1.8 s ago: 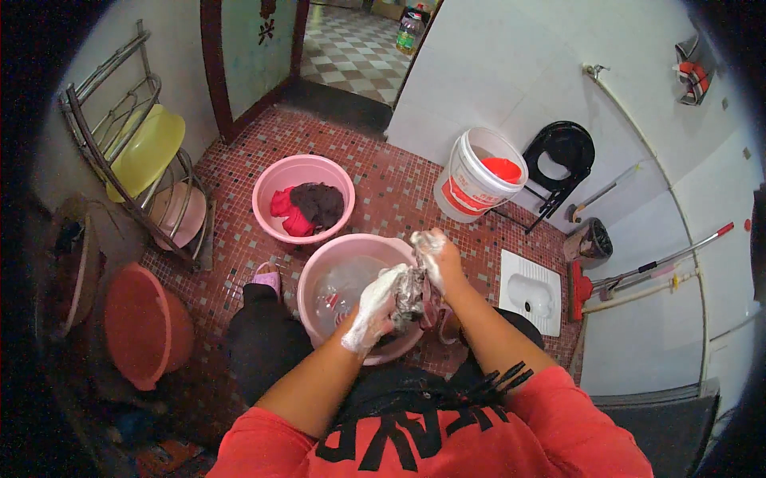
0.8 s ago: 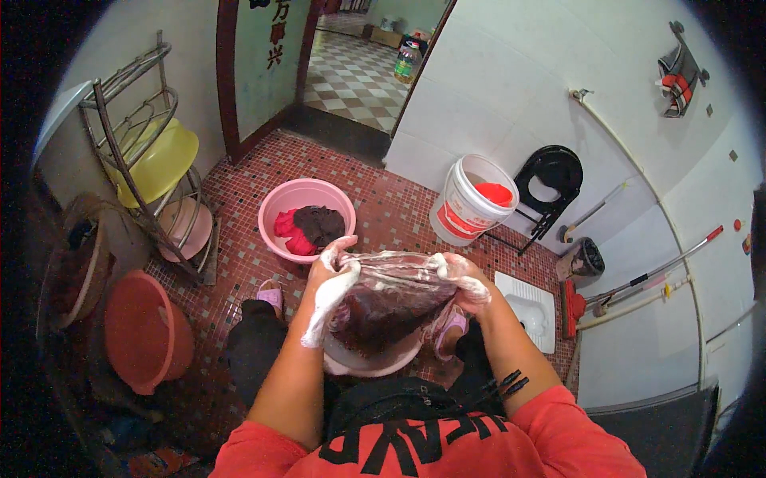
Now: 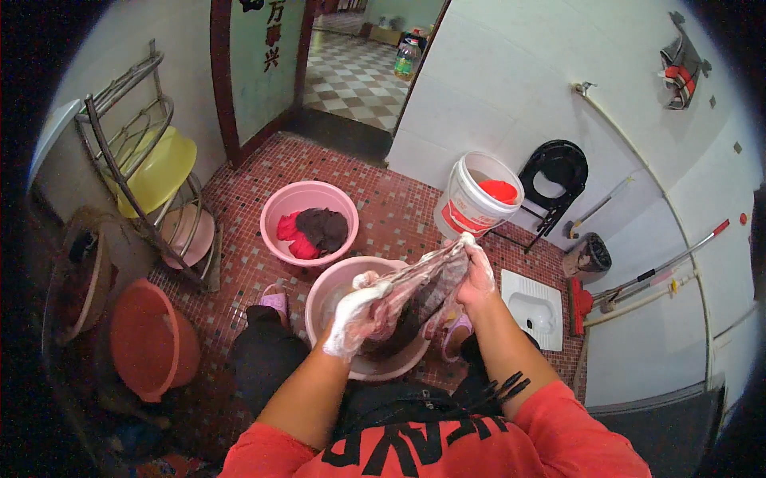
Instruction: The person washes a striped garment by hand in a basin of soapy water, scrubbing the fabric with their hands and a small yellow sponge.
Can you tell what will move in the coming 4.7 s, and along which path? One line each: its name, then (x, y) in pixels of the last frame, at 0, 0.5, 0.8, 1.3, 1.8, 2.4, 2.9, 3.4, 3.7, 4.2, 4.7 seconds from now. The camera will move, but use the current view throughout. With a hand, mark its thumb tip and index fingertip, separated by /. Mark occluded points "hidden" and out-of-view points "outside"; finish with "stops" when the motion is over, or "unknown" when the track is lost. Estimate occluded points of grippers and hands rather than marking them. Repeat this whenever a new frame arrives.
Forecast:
red and white striped garment: (413, 296) (385, 323) (381, 300) (379, 321) (401, 311) (403, 312) (410, 322) (404, 329) (406, 327) (411, 321) (410, 321)
left hand: (383, 286)/(381, 287) (377, 273)/(391, 271) (382, 284)/(398, 281) (391, 274)/(405, 274) (394, 284)/(410, 280) (379, 268)/(391, 276) (388, 275)/(402, 284) (237, 309)/(242, 307) (227, 418)/(215, 408) (223, 426)/(211, 404) (222, 429)/(211, 406)
right hand: (466, 244)/(459, 239) (364, 308)/(373, 302) (357, 305)/(363, 288) (365, 307)/(370, 302) (404, 269)/(411, 265) (406, 278)/(415, 267) (426, 303)/(426, 295) (448, 293)/(442, 285) (448, 291)/(443, 280) (454, 284)/(446, 277) (448, 285)/(444, 278)

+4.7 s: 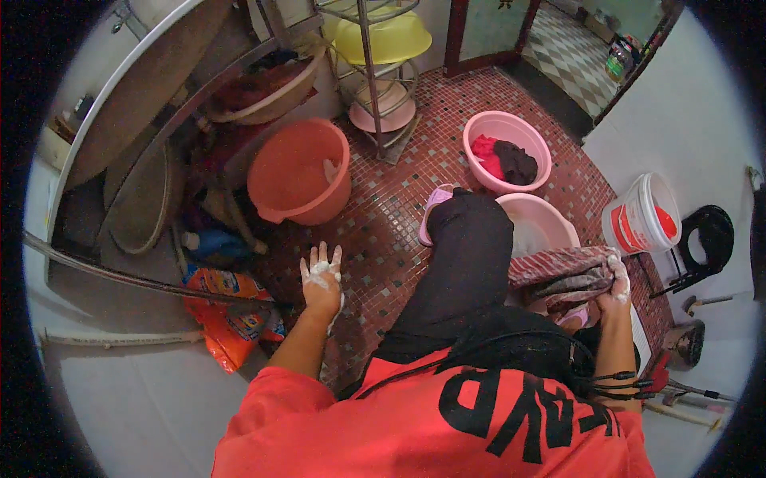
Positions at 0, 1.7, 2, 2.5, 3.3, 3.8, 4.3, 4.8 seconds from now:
red and white striped garment: (563, 272) (559, 270) (576, 266) (577, 260) (586, 241) (584, 248) (577, 260) (586, 246)
left hand: (330, 273)/(337, 247) (358, 158)/(385, 161) (533, 147)/(533, 154) (494, 237)/(491, 244) (450, 275)/(440, 272) (479, 257)/(471, 254) (500, 286)/(495, 286) (478, 270)/(475, 268)
right hand: (609, 259)/(608, 252) (604, 258)/(601, 245) (599, 257)/(596, 248) (598, 267)/(596, 262) (617, 246)/(615, 253) (613, 253)/(609, 258) (622, 261)/(620, 270) (616, 248)/(615, 256)

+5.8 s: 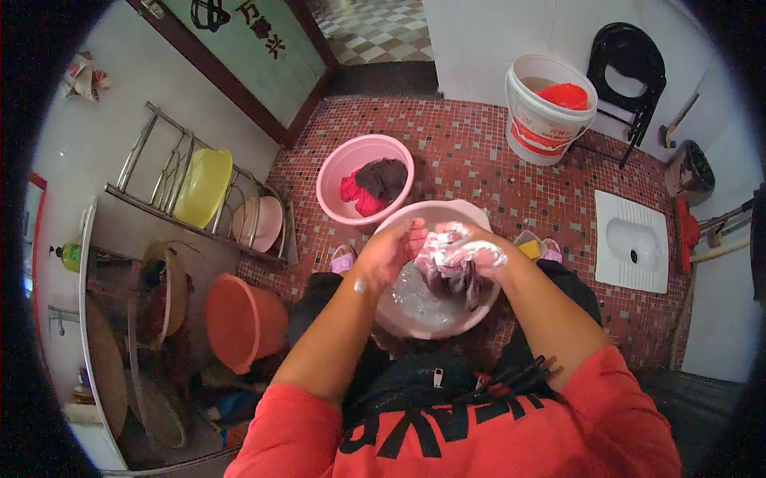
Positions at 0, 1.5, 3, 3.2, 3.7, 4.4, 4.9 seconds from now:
red and white striped garment: (450, 264) (475, 235) (435, 265) (444, 267) (458, 263) (421, 271) (428, 263)
left hand: (410, 222)/(423, 224) (447, 246)/(444, 249) (415, 229)/(435, 234) (428, 231)/(445, 230) (437, 231)/(456, 230) (420, 235)/(437, 236) (420, 236)/(438, 236)
right hand: (447, 246)/(434, 230) (486, 208)/(485, 199) (433, 256)/(439, 253) (430, 249)/(436, 247) (440, 237)/(445, 233) (428, 250)/(437, 243) (421, 271)/(424, 265)

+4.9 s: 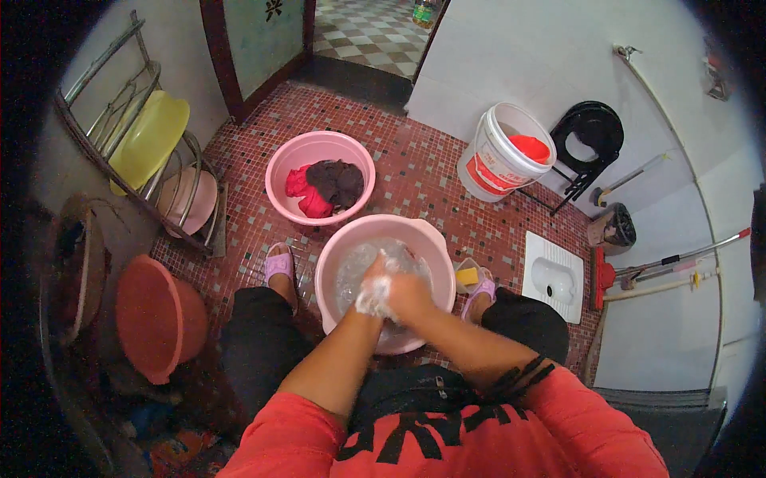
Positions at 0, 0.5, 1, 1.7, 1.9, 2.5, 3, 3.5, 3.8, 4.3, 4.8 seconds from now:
red and white striped garment: (389, 281) (416, 287) (422, 284) (390, 283) (412, 280) (389, 280) (406, 294) (421, 285) (432, 277) (409, 279) (403, 286)
left hand: (385, 253)/(401, 256) (402, 257)/(411, 251) (419, 259)/(424, 265) (392, 256)/(403, 255) (406, 255)/(418, 252) (406, 263)/(417, 259) (410, 263)/(422, 258) (410, 252)/(431, 253) (439, 266)/(434, 264) (388, 252)/(406, 250) (411, 255)/(424, 249)
right hand: (383, 289)/(385, 282) (406, 260)/(409, 261) (419, 242)/(419, 242) (380, 290)/(382, 282) (413, 258)/(415, 253) (386, 283)/(387, 277) (392, 272)/(394, 266) (414, 242)/(420, 245) (464, 211)/(459, 225) (382, 286)/(383, 274) (397, 273)/(399, 267)

